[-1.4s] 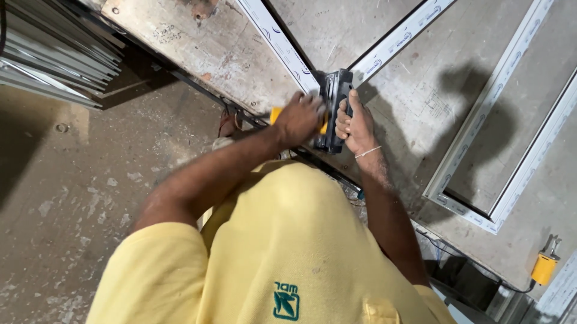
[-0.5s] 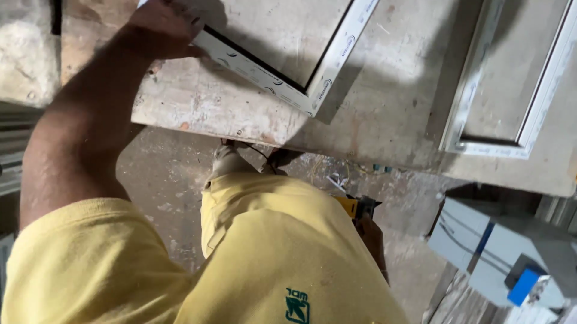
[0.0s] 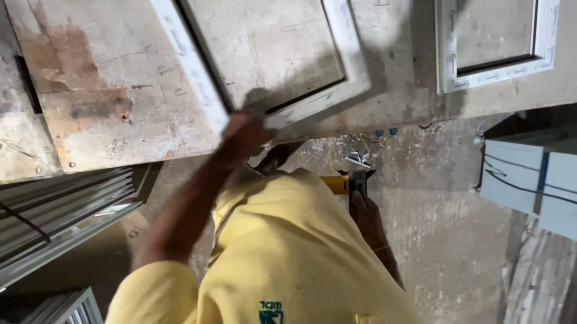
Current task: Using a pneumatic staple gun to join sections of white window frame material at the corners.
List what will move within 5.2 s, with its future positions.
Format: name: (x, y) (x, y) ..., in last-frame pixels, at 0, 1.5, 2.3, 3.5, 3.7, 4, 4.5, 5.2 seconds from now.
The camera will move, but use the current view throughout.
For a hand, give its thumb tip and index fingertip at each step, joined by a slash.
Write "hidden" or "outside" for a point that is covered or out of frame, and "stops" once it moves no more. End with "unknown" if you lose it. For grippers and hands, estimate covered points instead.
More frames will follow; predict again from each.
yellow and black power tool: (350, 185) (295, 106) (298, 110) (293, 125) (296, 107) (293, 131) (298, 113) (327, 157)
white rectangular window frame: (261, 45) (291, 25) stops
left hand: (282, 129)/(262, 122) (283, 102)/(276, 81) (296, 120)/(296, 93) (289, 147)/(290, 120) (287, 113)/(290, 90) (287, 156)/(289, 128) (293, 125)/(290, 98) (289, 134)/(285, 122)
right hand: (357, 192)/(353, 205) (320, 100)/(310, 116) (321, 100)/(311, 118) (318, 100)/(307, 117) (318, 99)/(310, 117) (318, 101)/(309, 118) (320, 101)/(311, 119) (351, 164)/(338, 173)

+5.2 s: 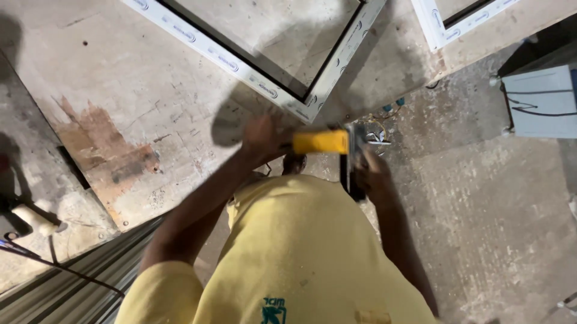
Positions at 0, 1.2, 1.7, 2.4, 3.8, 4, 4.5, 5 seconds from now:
yellow and black power tool: (341, 148) (393, 171) (373, 169) (373, 181) (325, 95) (299, 99) (281, 77) (265, 64)
white rectangular window frame: (270, 31) outside (145, 24) (145, 56) outside stops
left hand: (299, 137)/(292, 127) (289, 131)/(285, 108) (188, 201)/(178, 215) (156, 254)/(160, 239) (290, 131)/(252, 114) (264, 132)/(227, 124) (248, 133)/(232, 103) (259, 90)/(228, 71)
right hand: (366, 147)/(356, 160) (401, 169)/(402, 180) (377, 164)/(380, 174) (379, 178)/(379, 190) (357, 84)/(354, 101) (327, 81)/(326, 98) (298, 51)/(304, 70) (277, 32)/(285, 57)

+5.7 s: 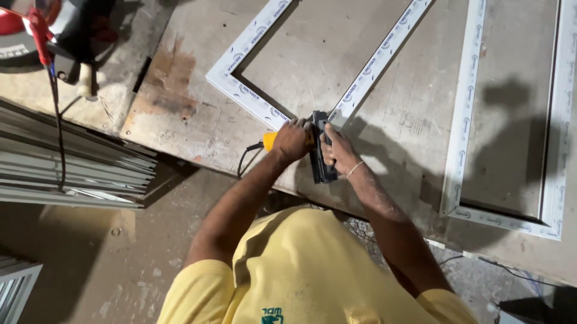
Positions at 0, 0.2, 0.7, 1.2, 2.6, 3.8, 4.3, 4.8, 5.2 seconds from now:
yellow and black power tool: (314, 144) (316, 150) (315, 144) (316, 157) (316, 151) (348, 231) (355, 230) (352, 209) (331, 142)
white rectangular window frame: (329, 36) (329, 36) (329, 36) (329, 36) (329, 36) (300, 63) (312, 51) (373, 46) outside
left hand: (314, 149)/(307, 128) (314, 161)/(310, 140) (315, 152)/(308, 129) (313, 180)/(312, 158) (317, 165)/(314, 146) (242, 124)/(246, 97) (248, 169)/(247, 141) (317, 145)/(319, 126) (324, 113)/(319, 115)
right hand: (328, 124)/(322, 140) (330, 127)/(325, 142) (327, 126)/(323, 142) (327, 126)/(323, 141) (331, 125)/(327, 141) (364, 234)/(357, 246) (371, 238)/(362, 250) (373, 220)/(363, 231) (358, 140)/(344, 147)

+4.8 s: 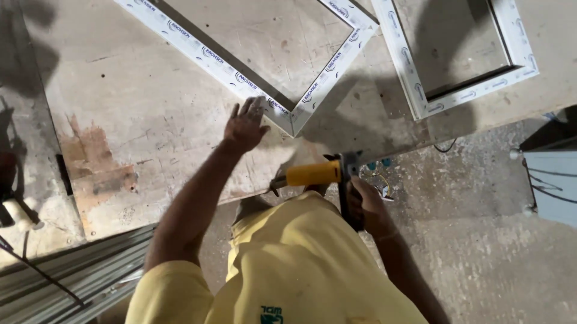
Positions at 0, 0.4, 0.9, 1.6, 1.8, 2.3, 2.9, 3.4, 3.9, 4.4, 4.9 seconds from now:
yellow and black power tool: (334, 178) (239, 112) (229, 102) (230, 115) (228, 104) (227, 118) (224, 123) (225, 128) (227, 118) (224, 108) (229, 112)
white rectangular window frame: (248, 27) (246, 44) stops
left hand: (271, 127)/(262, 106) (257, 96)/(255, 96) (265, 109)/(255, 94) (286, 141)/(281, 117) (285, 121)/(276, 97) (287, 143)/(281, 117) (285, 147)/(282, 124) (285, 157)/(283, 133) (286, 142)/(282, 118) (283, 120)/(276, 101) (286, 124)/(277, 99)
right hand: (357, 178)/(354, 193) (303, 107)/(293, 123) (298, 97)/(292, 113) (296, 97)/(291, 115) (297, 98)/(293, 115) stops

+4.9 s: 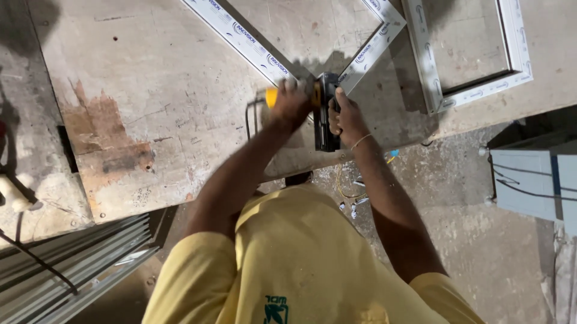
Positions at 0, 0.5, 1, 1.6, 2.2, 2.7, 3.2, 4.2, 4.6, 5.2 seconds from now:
yellow and black power tool: (319, 103) (361, 174) (445, 146) (486, 111) (448, 119) (448, 119) (448, 119) hidden hidden hidden
white rectangular window frame: (296, 22) (296, 22) (300, 8) (220, 27) (178, 27) (187, 49) (166, 70) (224, 155) outside outside
left hand: (321, 112)/(312, 85) (322, 177)/(317, 147) (338, 132)/(328, 101) (267, 171)/(254, 151) (190, 196)/(180, 208) (211, 226)/(196, 230) (220, 218)/(213, 217) (218, 263)/(191, 271) outside outside
right hand: (338, 89)/(330, 107) (370, 183)/(360, 193) (403, 140)/(399, 154) (408, 116)/(419, 107) (297, 128)/(313, 112) (304, 165)/(325, 146) (312, 182)/(324, 163) (286, 123)/(282, 111) (201, 293)/(186, 285) outside

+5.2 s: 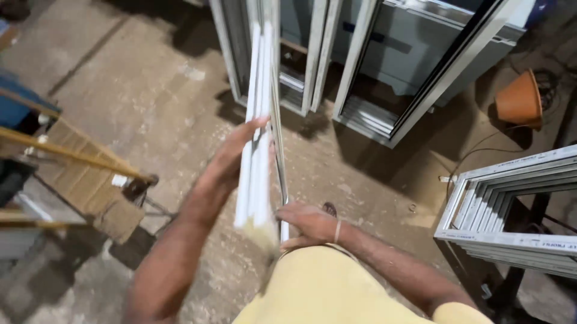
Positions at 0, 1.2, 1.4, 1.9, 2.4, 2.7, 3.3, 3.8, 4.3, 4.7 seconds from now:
white rectangular window frame: (266, 167) (233, 100) (237, 77) (263, 57) (254, 50) (251, 73) hidden hidden hidden hidden
left hand: (263, 125)/(268, 137) (196, 70)/(204, 57) (205, 46)/(212, 37) (258, 12)/outside (238, 4)/outside (255, 86)/(233, 60) (291, 189)/(300, 183) (384, 261)/(384, 255) outside outside
right hand: (282, 248)/(275, 219) (291, 127)/(289, 122) (299, 112)/(300, 105) (345, 209)/(352, 208) (351, 250)/(353, 253) (344, 238)/(348, 237) (334, 322)/outside outside outside outside

